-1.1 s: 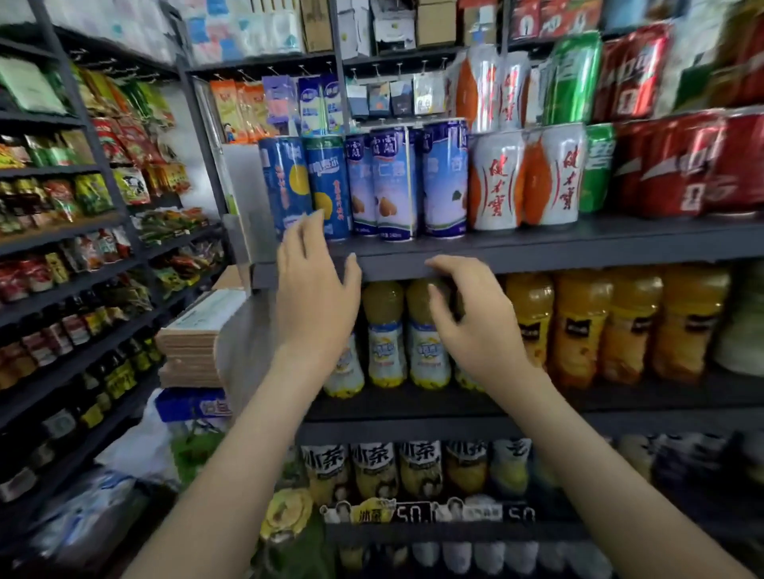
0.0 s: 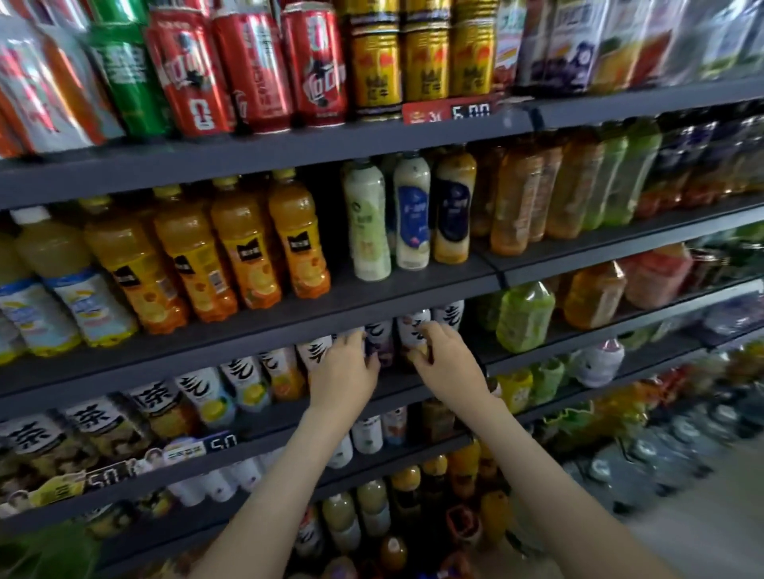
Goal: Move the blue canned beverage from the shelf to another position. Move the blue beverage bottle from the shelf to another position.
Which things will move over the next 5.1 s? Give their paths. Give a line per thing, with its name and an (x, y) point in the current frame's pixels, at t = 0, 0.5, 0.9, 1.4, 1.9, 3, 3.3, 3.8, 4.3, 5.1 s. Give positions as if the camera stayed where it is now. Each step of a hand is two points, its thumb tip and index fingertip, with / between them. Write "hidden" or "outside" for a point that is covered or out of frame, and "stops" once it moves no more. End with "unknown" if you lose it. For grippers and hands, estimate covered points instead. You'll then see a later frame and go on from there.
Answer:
green tea bottle: (604, 177) (604, 177) (604, 177) (604, 177) (604, 177) (604, 177) (604, 177) (607, 173) (582, 179) (578, 179)
green tea bottle: (633, 172) (633, 172) (633, 172) (633, 172) (633, 172) (633, 172) (633, 172) (629, 173) (613, 173) (611, 171)
left hand: (373, 347)/(363, 329) (408, 242)/(385, 226) (428, 237)/(395, 222) (429, 239)/(405, 230) (485, 250)/(465, 236) (515, 220)/(480, 195) (566, 219)/(563, 176) (616, 202)/(592, 181) (605, 203)/(575, 194) (569, 328)/(554, 296)
right hand: (415, 347)/(417, 327) (470, 247)/(479, 226) (444, 232)/(462, 215) (448, 237)/(454, 215) (513, 241)/(522, 230) (559, 212)/(569, 196) (564, 218)/(580, 198) (628, 200)/(646, 177) (620, 199)/(627, 182) (617, 286)/(632, 264)

